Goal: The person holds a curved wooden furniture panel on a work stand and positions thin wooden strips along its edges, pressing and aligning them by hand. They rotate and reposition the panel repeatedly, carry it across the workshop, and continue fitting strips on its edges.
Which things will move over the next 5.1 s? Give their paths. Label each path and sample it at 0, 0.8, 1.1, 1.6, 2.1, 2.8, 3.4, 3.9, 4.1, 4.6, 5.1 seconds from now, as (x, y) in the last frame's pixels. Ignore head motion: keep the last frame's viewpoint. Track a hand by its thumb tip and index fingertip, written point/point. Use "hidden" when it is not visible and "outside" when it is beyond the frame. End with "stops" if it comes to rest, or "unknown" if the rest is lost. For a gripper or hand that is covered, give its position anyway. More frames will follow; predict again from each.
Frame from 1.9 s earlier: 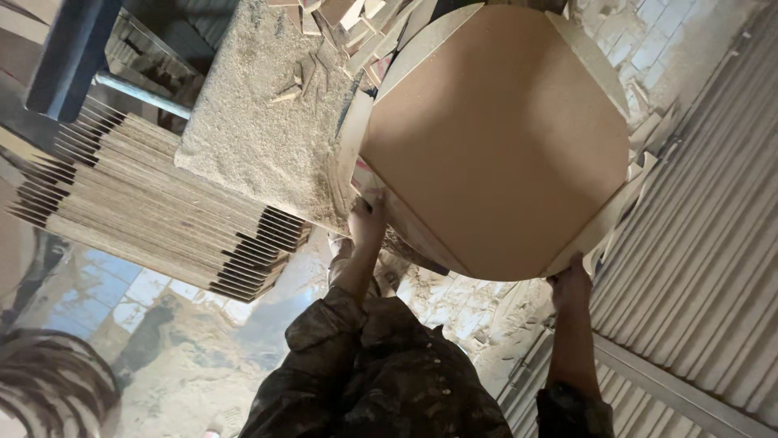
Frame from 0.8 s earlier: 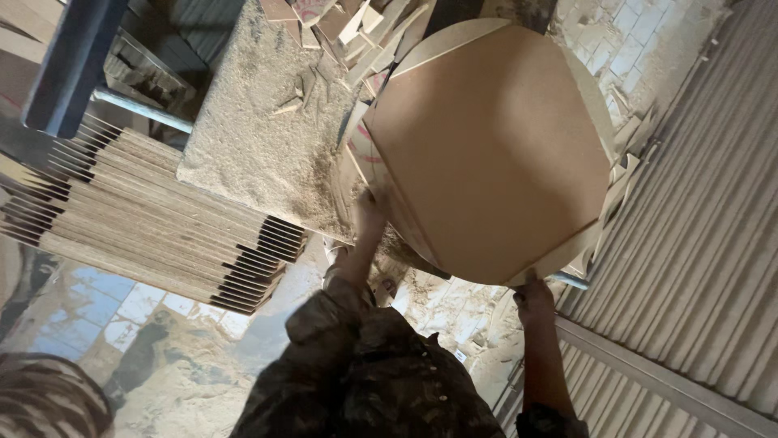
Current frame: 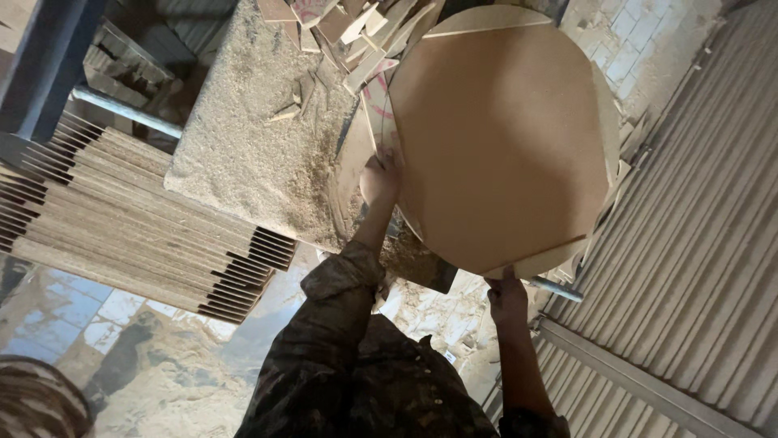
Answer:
round wooden panel with edge strips: (501, 141) (497, 156) (495, 157) (499, 163) (501, 157) stops
left hand: (389, 147)/(385, 161) (381, 151)/(380, 164) (379, 147)/(377, 159) (386, 189)/(387, 199) (384, 166)/(380, 180) (377, 164)/(375, 178) (374, 165)/(371, 177) (372, 150)/(369, 163) (372, 141)/(369, 155) (374, 137)/(370, 154) (386, 178)/(377, 185)
right hand: (495, 276)/(498, 265) (512, 271)/(505, 268) (503, 271)/(494, 268) (512, 281)/(499, 278) (484, 278)/(483, 267) (475, 285)/(470, 276) (462, 267)/(454, 262) (494, 278)/(487, 271) (485, 276)/(480, 272) (486, 276)/(480, 276) (475, 269)/(469, 262)

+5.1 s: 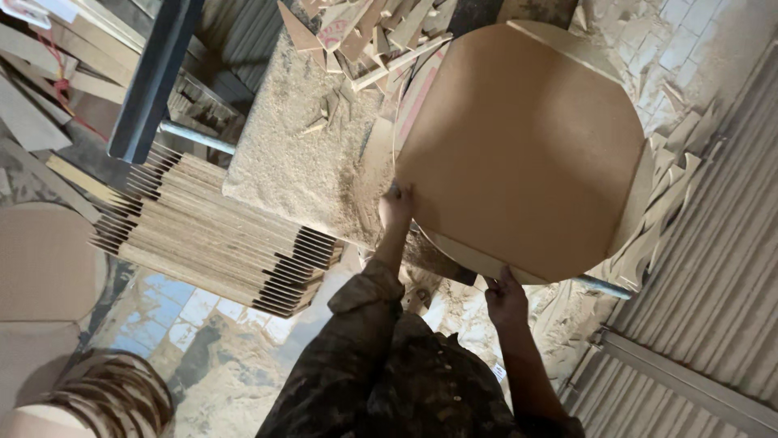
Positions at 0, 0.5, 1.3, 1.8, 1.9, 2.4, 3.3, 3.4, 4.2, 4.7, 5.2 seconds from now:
round wooden panel with edge strips: (523, 152) (517, 162) (520, 184) (527, 174) (527, 167) (539, 117) (350, 179) (285, 201) outside outside (34, 270)
square wooden panel with edge strips: hidden hidden hidden hidden hidden (233, 294) (233, 294) (233, 294) (233, 294) (233, 294) (224, 281)
left hand: (412, 180)/(406, 188) (404, 178)/(399, 189) (403, 195)/(400, 212) (411, 182)/(410, 201) (418, 176)/(414, 195) (376, 256)/(377, 264) outside outside outside outside outside
right hand: (508, 267)/(502, 261) (493, 275)/(489, 267) (486, 295)/(487, 283) (490, 288)/(491, 273) (494, 285)/(499, 262) (515, 243)/(508, 225) (366, 423)/(343, 401) outside/(288, 427) outside outside (121, 311)/(141, 285)

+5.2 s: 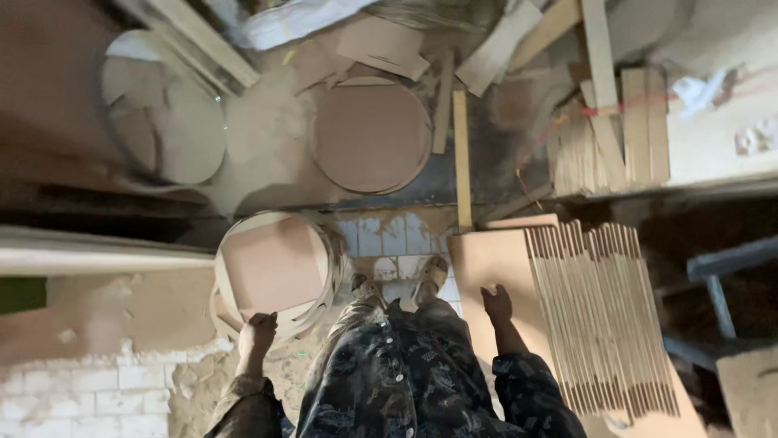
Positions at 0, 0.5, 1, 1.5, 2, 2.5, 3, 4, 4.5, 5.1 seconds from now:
square wooden panel with edge strips: (496, 304) (496, 307) (487, 288) (477, 267) (444, 323) outside outside outside outside outside
left hand: (280, 309)/(277, 318) (341, 300)/(331, 301) (347, 320)/(335, 328) (342, 340)/(329, 340) (456, 433)/(470, 427) outside outside outside outside outside
right hand: (476, 280)/(496, 275) (510, 310)/(550, 309) unknown

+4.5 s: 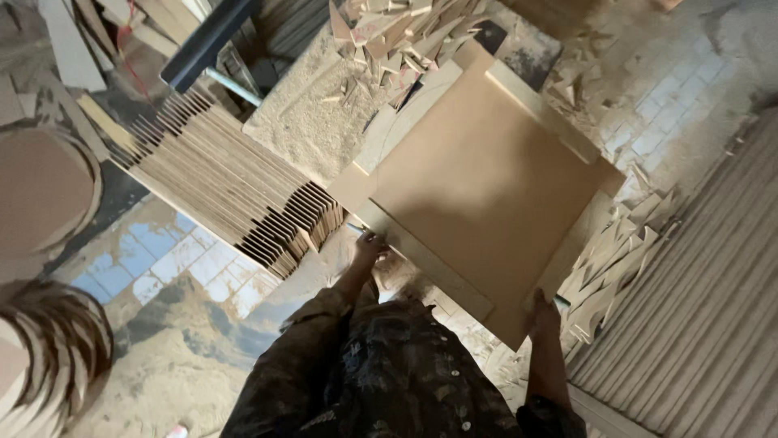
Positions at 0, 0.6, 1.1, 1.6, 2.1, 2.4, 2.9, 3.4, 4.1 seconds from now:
square wooden panel with edge strips: (477, 195) (487, 184) (480, 180) (472, 182) (494, 169) (493, 158) (473, 182) (475, 183) (479, 177)
left hand: (386, 225)/(388, 226) (394, 228)/(395, 235) (479, 288)/(487, 286) (598, 348)/(629, 333) (560, 307)/(587, 263) (518, 308)/(544, 248) (383, 237)/(361, 233) (384, 225)/(382, 228) (388, 214)/(388, 224)
right hand: (542, 282)/(535, 281) (545, 283)/(549, 285) (539, 294)/(538, 297) (540, 292)/(542, 296) (540, 268)/(542, 269) (556, 257)/(558, 256) (545, 290)/(550, 286) (544, 293)/(548, 290) (538, 290)/(546, 286)

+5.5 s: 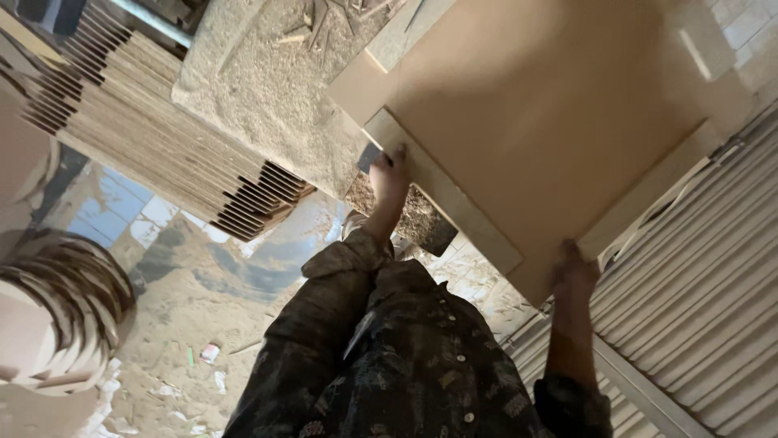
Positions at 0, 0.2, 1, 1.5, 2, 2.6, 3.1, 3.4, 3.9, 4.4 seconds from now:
square wooden panel with edge strips: (535, 97) (565, 74) (534, 128) (526, 125) (522, 130) (516, 129) (528, 106) (550, 85) (557, 85) (529, 119)
left hand: (402, 144)/(400, 162) (421, 109)/(420, 128) (389, 174)/(386, 181) (390, 159)/(390, 169) (385, 143)/(385, 156) (381, 127)/(377, 145) (405, 129)/(398, 136) (427, 87)/(417, 94) (430, 84)/(418, 99) (404, 111)/(398, 125)
right hand: (569, 242)/(573, 241) (589, 218)/(595, 216) (568, 265)/(564, 254) (549, 261)/(561, 259) (537, 266)/(543, 263) (518, 267)/(521, 263) (510, 248)/(517, 247) (525, 223)/(534, 222) (528, 219)/(533, 220) (536, 249)/(529, 240)

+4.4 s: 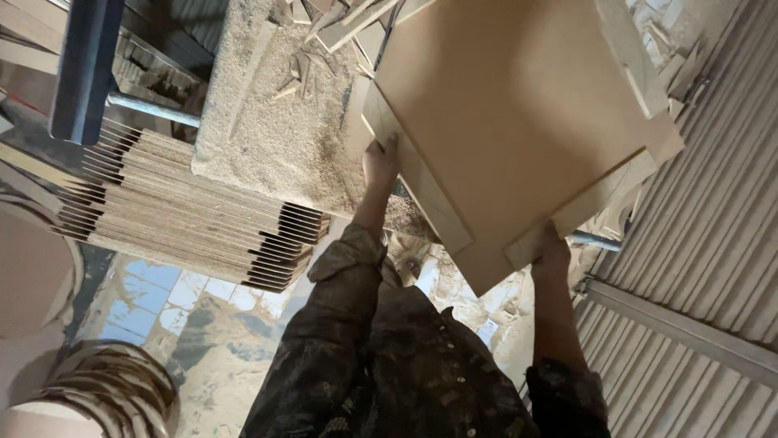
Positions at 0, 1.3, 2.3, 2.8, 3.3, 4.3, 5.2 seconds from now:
square wooden panel with edge strips: (508, 107) (512, 97) (512, 114) (525, 86) (516, 104) (514, 112) (508, 115)
left hand: (395, 132)/(392, 146) (404, 123)/(400, 136) (392, 166)/(388, 165) (393, 129)/(388, 143) (379, 141)/(372, 157) (351, 123)/(346, 135) (394, 184)/(400, 193)
right hand: (554, 223)/(543, 218) (530, 209)/(530, 206) (543, 239)/(546, 229) (542, 202)/(540, 199) (522, 231)/(522, 225) (520, 255)/(514, 245) (498, 246)/(494, 244)

